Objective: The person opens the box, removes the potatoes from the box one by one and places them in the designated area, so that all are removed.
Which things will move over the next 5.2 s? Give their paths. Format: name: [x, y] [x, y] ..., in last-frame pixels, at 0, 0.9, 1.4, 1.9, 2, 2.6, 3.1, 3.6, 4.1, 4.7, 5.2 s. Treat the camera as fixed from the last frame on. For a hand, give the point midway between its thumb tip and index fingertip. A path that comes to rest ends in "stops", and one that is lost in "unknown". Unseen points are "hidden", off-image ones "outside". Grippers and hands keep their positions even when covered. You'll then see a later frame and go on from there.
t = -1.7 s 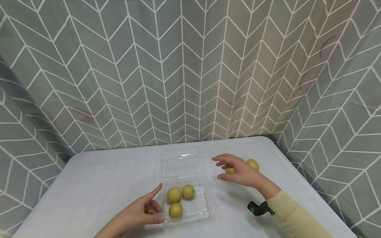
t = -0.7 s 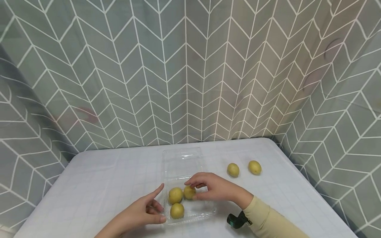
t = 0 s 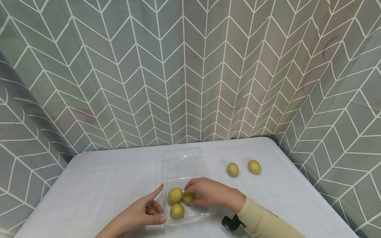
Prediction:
yellow potato: [189, 197] [189, 198] [192, 192] [201, 184] [203, 183] [216, 181] [226, 183] [232, 188] [233, 191] stops
right hand: [186, 202] [185, 206] [188, 197] [198, 189] [200, 188] [213, 186] [224, 188] [229, 192] stops

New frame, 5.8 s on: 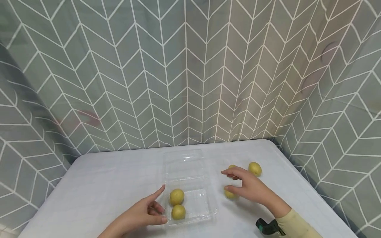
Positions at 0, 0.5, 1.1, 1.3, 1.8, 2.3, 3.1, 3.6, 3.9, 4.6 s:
yellow potato: [177, 197] [177, 197] [177, 197] [177, 197] [177, 197] [176, 198] [176, 199] [179, 195] [182, 192] [196, 183]
right hand: [223, 182] [206, 183] [192, 187] [188, 190] [179, 195] [173, 201] [173, 204] [175, 200] [179, 196] [192, 188]

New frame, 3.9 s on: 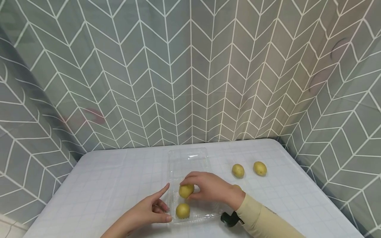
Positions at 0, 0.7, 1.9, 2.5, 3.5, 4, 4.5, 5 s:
yellow potato: [186, 190] [200, 182] [234, 174] [248, 177] [258, 183] stops
right hand: [183, 194] [197, 187] [232, 178] [247, 180] [256, 185] stops

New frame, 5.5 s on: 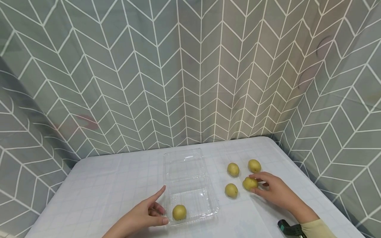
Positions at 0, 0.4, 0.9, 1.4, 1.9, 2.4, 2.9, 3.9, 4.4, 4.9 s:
right hand: [251, 186] [253, 183] [250, 179] [236, 177] [221, 178] [208, 182] [198, 186] [184, 200] [180, 210] [177, 216]

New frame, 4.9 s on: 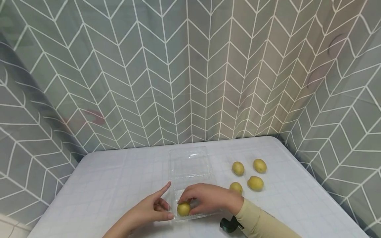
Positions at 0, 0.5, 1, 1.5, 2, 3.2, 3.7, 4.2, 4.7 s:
yellow potato: [184, 208] [183, 208] [183, 203] [189, 194] [203, 184] [242, 171] [256, 171] [266, 171] [271, 174]
right hand: [182, 213] [179, 213] [180, 209] [186, 200] [201, 189] [241, 175] [254, 175] [265, 174] [271, 175]

